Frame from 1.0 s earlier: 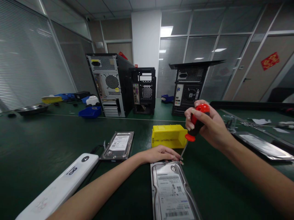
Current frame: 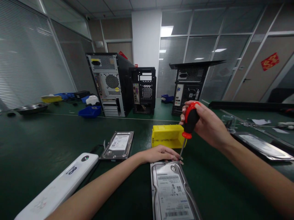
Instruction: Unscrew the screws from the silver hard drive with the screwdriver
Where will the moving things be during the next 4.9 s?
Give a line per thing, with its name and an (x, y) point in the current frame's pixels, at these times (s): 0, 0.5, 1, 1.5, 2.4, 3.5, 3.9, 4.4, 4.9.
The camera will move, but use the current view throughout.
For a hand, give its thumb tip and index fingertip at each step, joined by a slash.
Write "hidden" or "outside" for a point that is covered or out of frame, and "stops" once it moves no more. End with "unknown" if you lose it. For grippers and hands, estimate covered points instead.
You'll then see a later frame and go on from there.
right hand: (196, 107)/(188, 105) (191, 110)/(186, 105) (193, 109)/(188, 108) (193, 108)/(189, 105) (200, 105)/(189, 106) (198, 108)/(189, 106) (199, 107)/(192, 109) (195, 110)/(187, 104) (199, 106)/(187, 105)

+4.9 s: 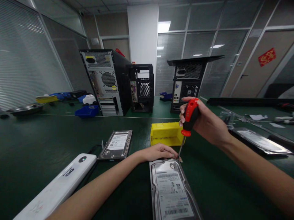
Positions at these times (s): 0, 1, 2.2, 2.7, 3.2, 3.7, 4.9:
right hand: (197, 102)/(185, 102) (196, 105)/(191, 105) (194, 105)/(189, 104) (193, 106)/(191, 105) (191, 107)/(187, 105) (195, 103)/(184, 104) (185, 106)/(174, 107)

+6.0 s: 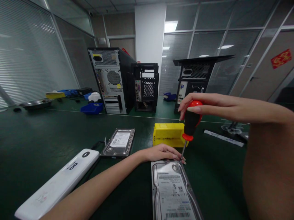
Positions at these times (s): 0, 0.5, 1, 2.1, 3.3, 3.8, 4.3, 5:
right hand: (192, 111)/(177, 112) (185, 102)/(181, 116) (192, 105)/(183, 115) (190, 103)/(186, 115) (190, 107)/(181, 110) (190, 110)/(180, 109) unknown

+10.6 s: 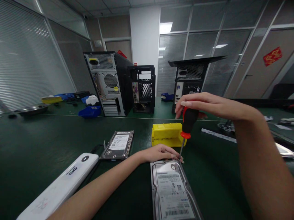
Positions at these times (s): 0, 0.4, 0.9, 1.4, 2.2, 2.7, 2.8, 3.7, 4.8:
right hand: (183, 106)/(178, 115) (185, 108)/(177, 115) (180, 103)/(176, 115) (179, 110)/(178, 115) (193, 113)/(185, 114) (193, 114)/(184, 113) (194, 114)/(184, 113) (195, 114)/(183, 112) (188, 113)/(181, 114)

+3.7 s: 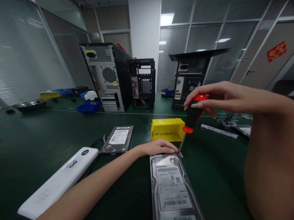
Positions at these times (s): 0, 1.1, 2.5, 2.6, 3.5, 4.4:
left hand: (176, 153)/(182, 155) (177, 153)/(184, 155) (177, 153)/(184, 152) (178, 153)/(184, 151) (176, 152)/(183, 150) (177, 152)/(183, 148)
right hand: (196, 108)/(183, 107) (188, 106)/(181, 108) (183, 100)/(183, 110) unknown

